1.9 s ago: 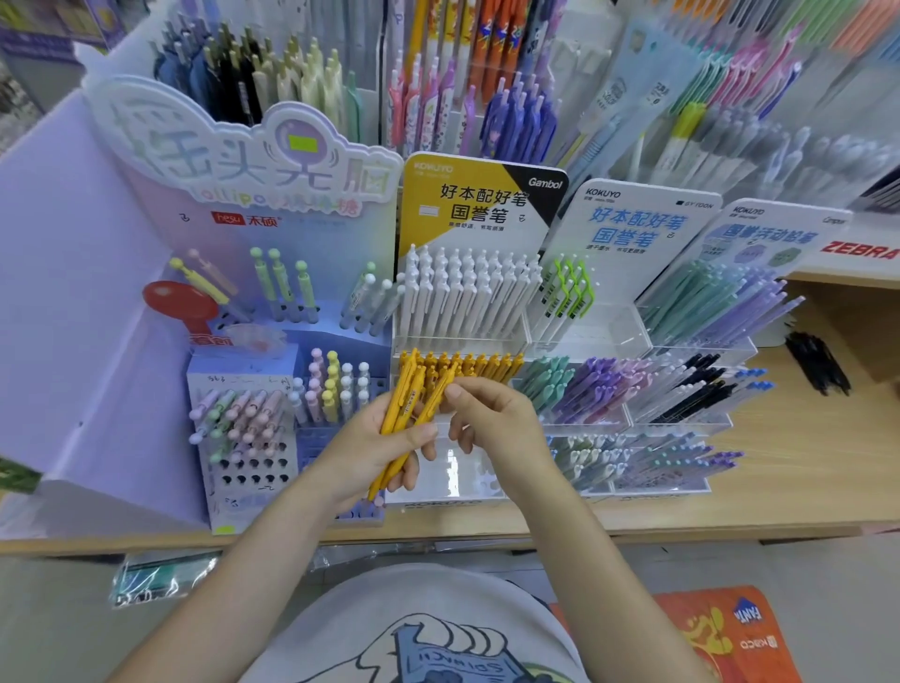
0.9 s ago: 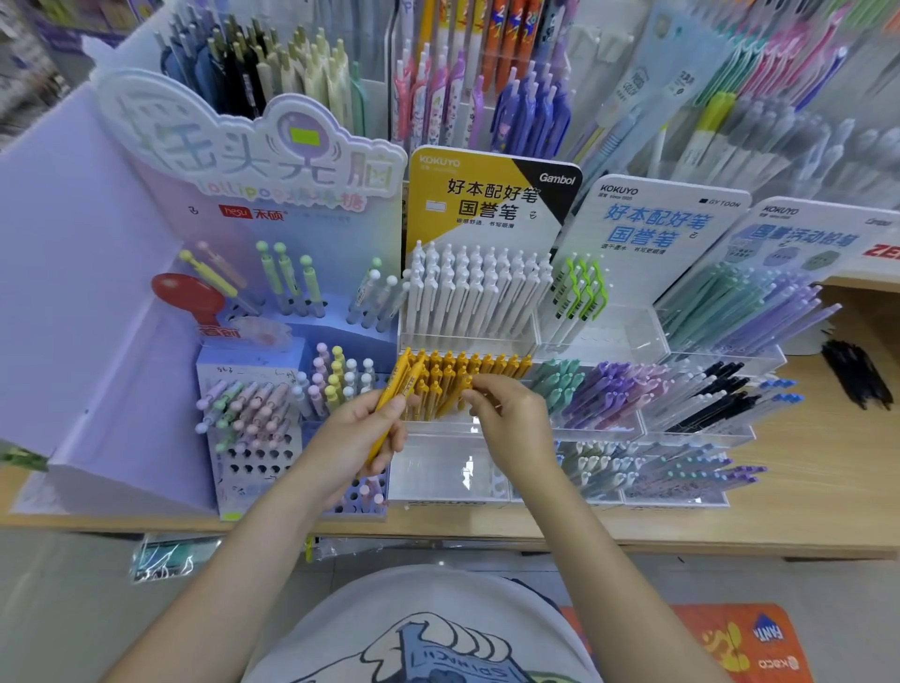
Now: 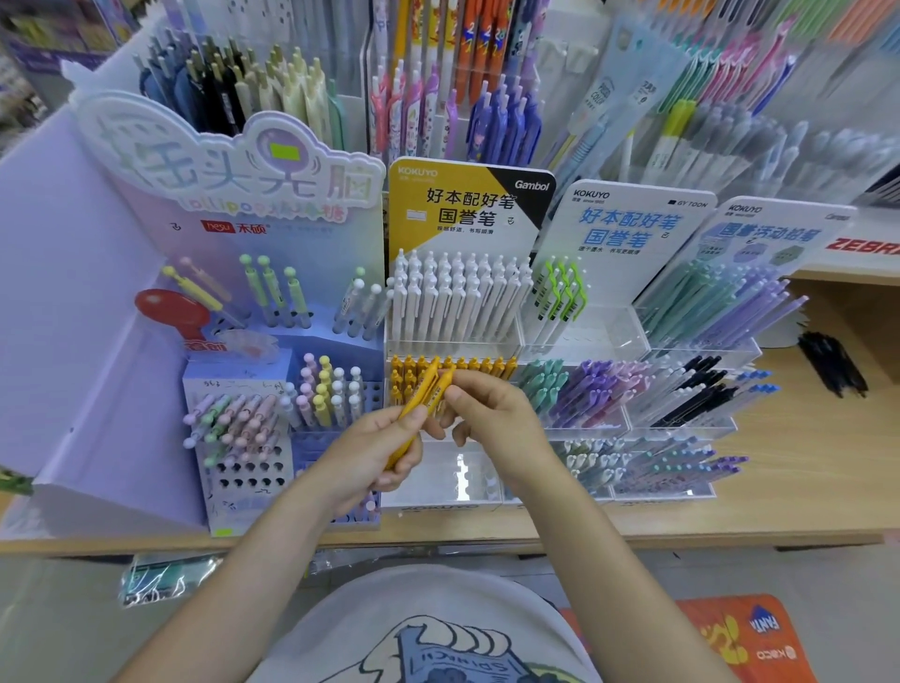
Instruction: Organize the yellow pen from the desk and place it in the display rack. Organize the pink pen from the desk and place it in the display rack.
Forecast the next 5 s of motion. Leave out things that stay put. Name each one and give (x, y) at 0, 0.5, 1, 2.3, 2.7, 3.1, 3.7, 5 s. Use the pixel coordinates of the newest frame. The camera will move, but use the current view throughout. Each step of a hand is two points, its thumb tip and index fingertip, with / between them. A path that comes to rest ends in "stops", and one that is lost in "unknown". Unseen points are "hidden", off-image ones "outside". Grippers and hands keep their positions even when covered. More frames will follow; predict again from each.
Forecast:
yellow pen: (429, 406) (482, 379) (453, 394) hidden hidden hidden hidden hidden
yellow pen: (412, 404) (405, 395) (406, 390) (473, 396) (455, 402) hidden hidden hidden
bunch of pink and white pens: hidden hidden hidden hidden hidden hidden outside (747, 352)
left hand: (425, 408)/(439, 435) (395, 407)/(408, 422) (394, 396)/(405, 412) (431, 415)/(413, 347) (427, 411)/(410, 345) (443, 409)/(421, 346) (889, 576)/(838, 536) (734, 364)/(710, 354)
right hand: (451, 393)/(433, 393) (513, 368)/(508, 359) (470, 383)/(468, 369) (491, 388)/(488, 371) (464, 397)/(466, 381) (495, 420)/(495, 394) outside (737, 369)/(729, 362)

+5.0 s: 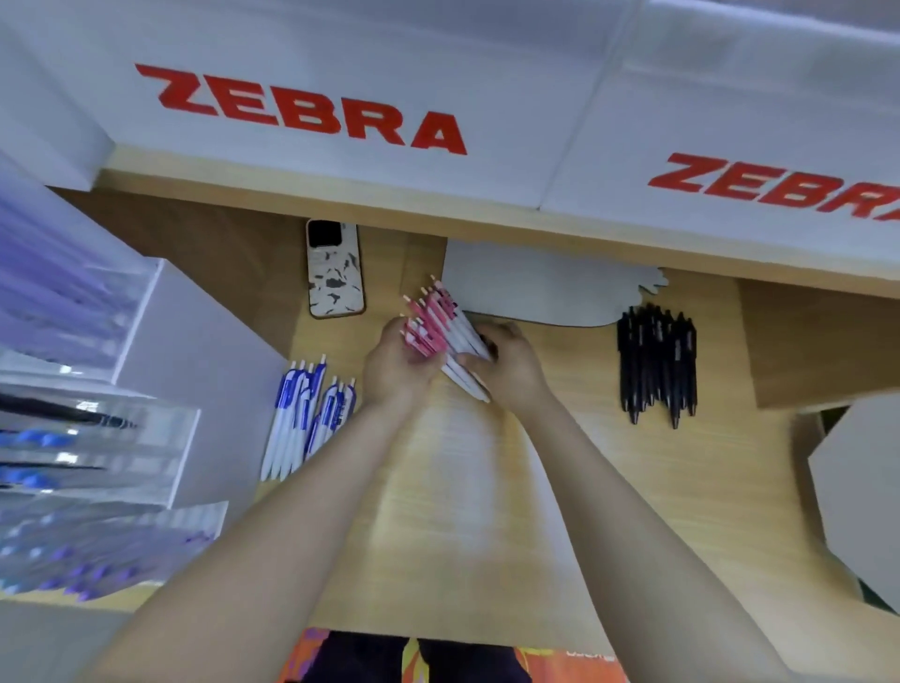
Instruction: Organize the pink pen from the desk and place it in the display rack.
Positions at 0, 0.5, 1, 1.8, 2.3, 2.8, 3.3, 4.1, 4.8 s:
bunch of pink and white pens: (444, 335) (466, 413) (472, 454) (464, 477) (408, 576) outside outside outside outside
left hand: (446, 350)/(423, 327) (457, 425)/(453, 412) (467, 446)/(464, 436) (483, 466)/(485, 443) (455, 547)/(475, 507) outside/(471, 678) outside outside outside
right hand: (463, 357)/(465, 343) (478, 445)/(477, 449) (499, 446)/(495, 447) (488, 469)/(472, 465) (460, 530)/(451, 545) outside outside outside outside

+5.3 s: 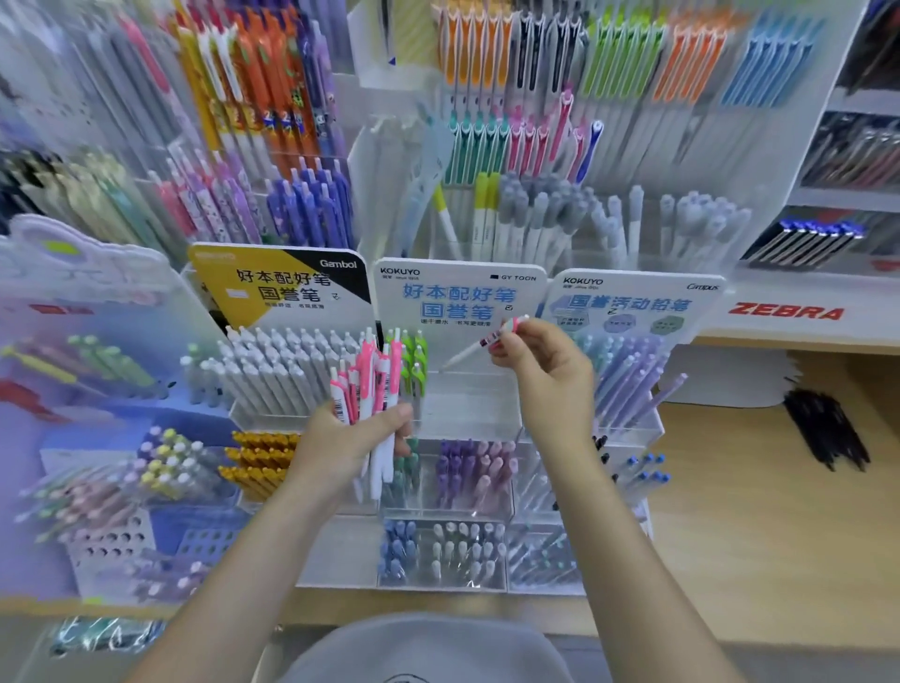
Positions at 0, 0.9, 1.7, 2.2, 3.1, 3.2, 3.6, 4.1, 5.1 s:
bunch of pink and white pens: (368, 413) (353, 397) (375, 406) (370, 408) (394, 412) (393, 414) (395, 418) (370, 421) (370, 420)
pink and white pen: (482, 344) (435, 354) hidden hidden hidden hidden hidden hidden hidden
pink and white pen: hidden hidden (468, 356) (449, 361) hidden hidden hidden hidden hidden
pink and white pen: hidden hidden hidden hidden hidden hidden (419, 423) (463, 376) hidden
left hand: (403, 407)/(398, 410) (386, 390)/(384, 395) (414, 402)/(412, 411) (406, 396)/(400, 410) (432, 420)/(425, 417) (432, 423)/(426, 417) (434, 427)/(427, 421) (404, 409)/(406, 416) (404, 409)/(411, 414)
right hand: (509, 341)/(506, 328) (438, 352)/(440, 344) (494, 334)/(479, 330) (461, 351)/(454, 343) (430, 372)/(437, 382) (442, 371)/(450, 380) (436, 388)/(444, 390) (493, 349)/(487, 337) (435, 375)/(433, 390)

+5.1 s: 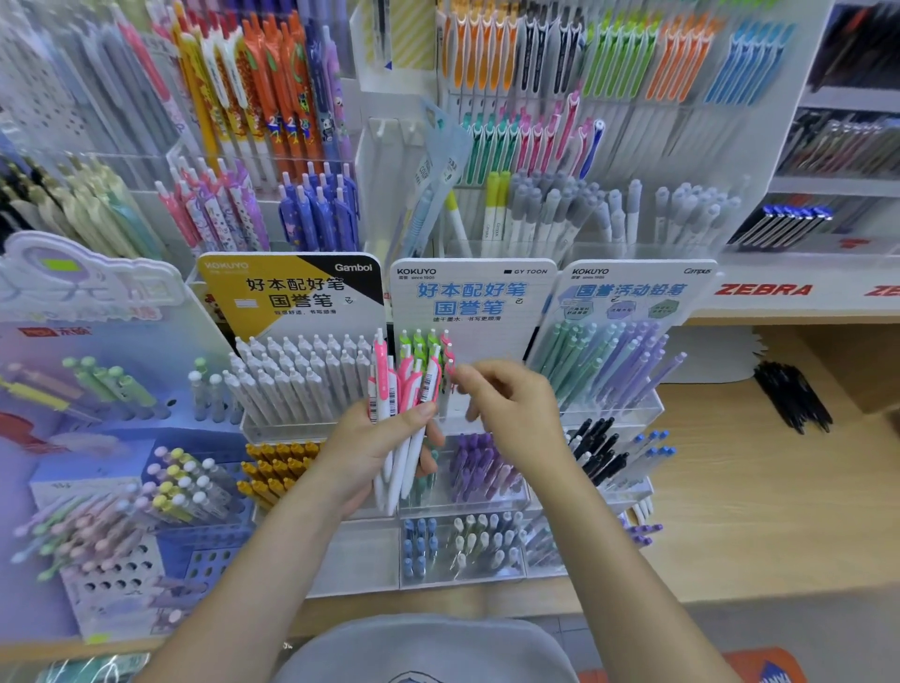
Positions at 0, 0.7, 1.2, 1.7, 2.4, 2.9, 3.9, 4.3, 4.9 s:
pink and white pen: hidden (488, 340) (461, 351) (459, 355) hidden hidden hidden hidden hidden
pink and white pen: hidden hidden hidden hidden (510, 335) (472, 353) hidden hidden hidden
pink and white pen: hidden hidden hidden hidden hidden hidden (453, 405) (499, 361) (462, 377)
left hand: (433, 406)/(438, 411) (439, 398)/(427, 424) (431, 388)/(434, 407) (442, 388)/(438, 408) (441, 391)/(437, 412) (435, 390)/(447, 392) (456, 402)/(450, 403) (439, 396)/(444, 402) (429, 399)/(436, 405)
right hand: (459, 371)/(456, 385) (503, 335)/(499, 324) (468, 349)/(467, 340) (475, 341)/(474, 342) (531, 322)/(516, 318) (485, 338)/(483, 350) (472, 365)/(466, 376) (519, 347)/(506, 345) (468, 372)/(465, 358)

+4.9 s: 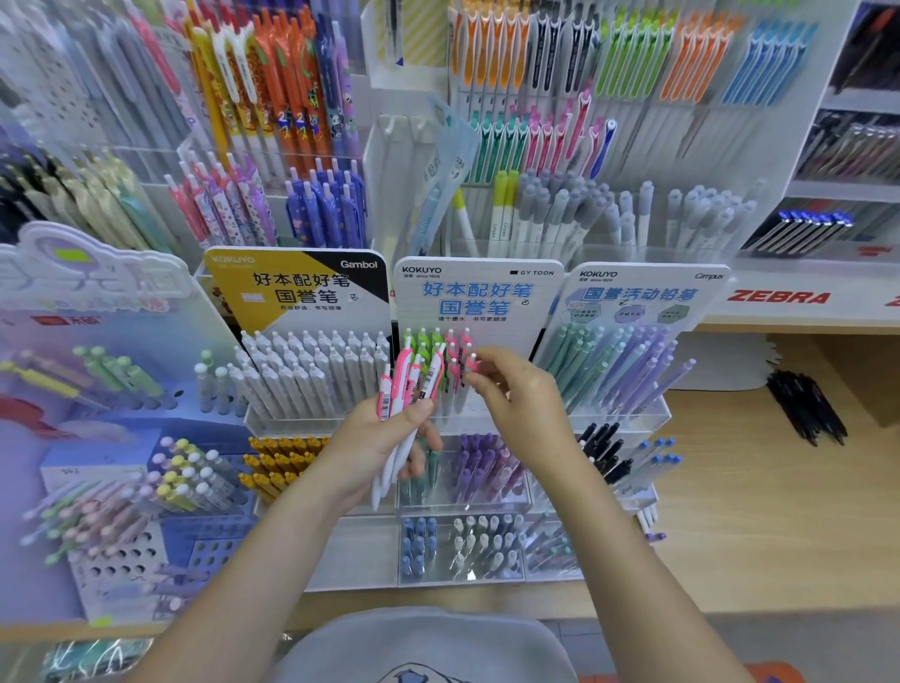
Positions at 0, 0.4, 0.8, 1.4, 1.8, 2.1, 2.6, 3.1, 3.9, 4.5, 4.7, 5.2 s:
bunch of pink and white pens: (399, 420) (405, 414) (422, 407) (413, 404) (411, 407) (423, 408) (438, 409) (425, 405) hidden hidden hidden hidden
pink and white pen: hidden (431, 399) (478, 389) (499, 344) (477, 355) hidden hidden hidden hidden hidden hidden hidden
pink and white pen: hidden hidden hidden hidden hidden (444, 394) (509, 374) (504, 350) hidden hidden hidden hidden
pink and white pen: hidden hidden hidden hidden hidden hidden hidden hidden (472, 386) (502, 366) (481, 381) hidden
pink and white pen: hidden hidden hidden hidden hidden hidden hidden hidden (428, 409) (429, 422) (427, 422) (472, 393)
left hand: (431, 399)/(438, 405) (437, 398)/(450, 401) (461, 393)/(467, 412) (441, 388)/(460, 378) (443, 393)/(459, 384) (461, 399)/(472, 390) (476, 400)/(484, 398) (449, 390)/(448, 394) (476, 393)/(470, 398) (451, 384)/(459, 397) (448, 382)/(456, 397) (490, 386)/(492, 390)
right hand: (471, 372)/(469, 358) (482, 365)/(484, 358) (505, 358)/(500, 360) (506, 337)/(505, 320) (481, 352)/(474, 344) (506, 353)/(494, 345) (534, 349)/(532, 349) (512, 341)/(516, 334) (480, 368)/(486, 374) (513, 359)/(507, 345) (487, 379)/(482, 369) (503, 369)/(497, 371)

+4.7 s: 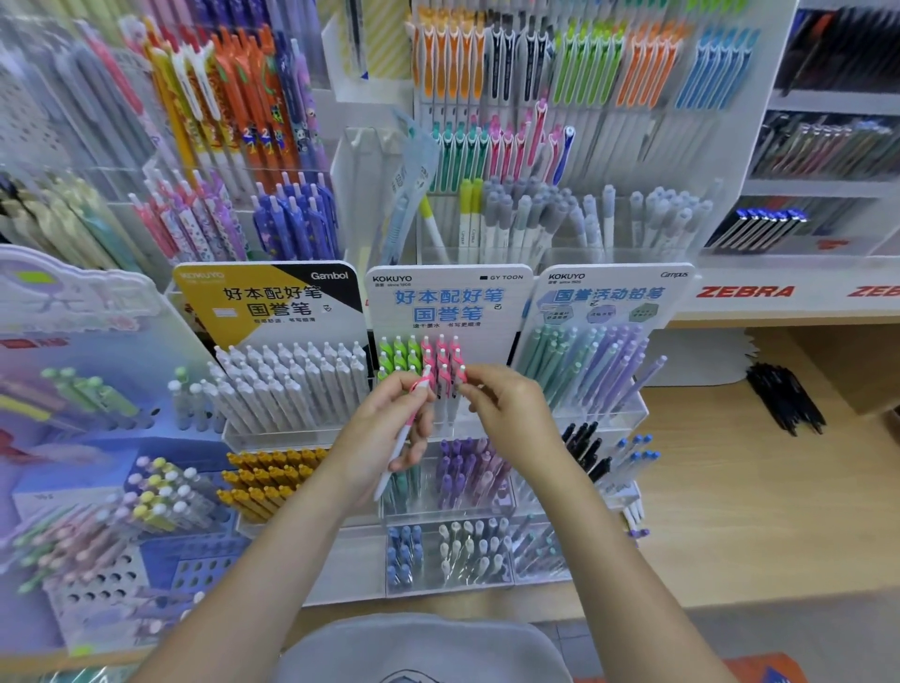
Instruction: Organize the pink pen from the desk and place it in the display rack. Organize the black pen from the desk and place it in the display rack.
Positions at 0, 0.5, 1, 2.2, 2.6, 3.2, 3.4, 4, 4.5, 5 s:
pink and white pen: (404, 430) (446, 398) (499, 378) (467, 358) hidden hidden hidden hidden hidden hidden
bunch of black pens: (785, 397) (785, 397) (785, 397) (785, 397) (785, 397) (785, 397) (785, 397) (785, 397) (784, 417) (803, 475)
left hand: (423, 389)/(432, 403) (464, 390)/(467, 395) (494, 388)/(485, 365) (457, 403)/(437, 338) (508, 428)/(478, 378) (777, 623)/(735, 586) (842, 551)/(798, 525) (811, 414)/(782, 394) (803, 424)/(784, 403) (821, 482)/(788, 466)
right hand: (464, 384)/(459, 375) (476, 374)/(471, 376) (518, 361)/(511, 353) (468, 352)/(467, 342) (576, 427)/(569, 404) (845, 642)/(836, 614) outside/(894, 537) (831, 408)/(832, 399) (808, 431)/(798, 410) (843, 481)/(830, 474)

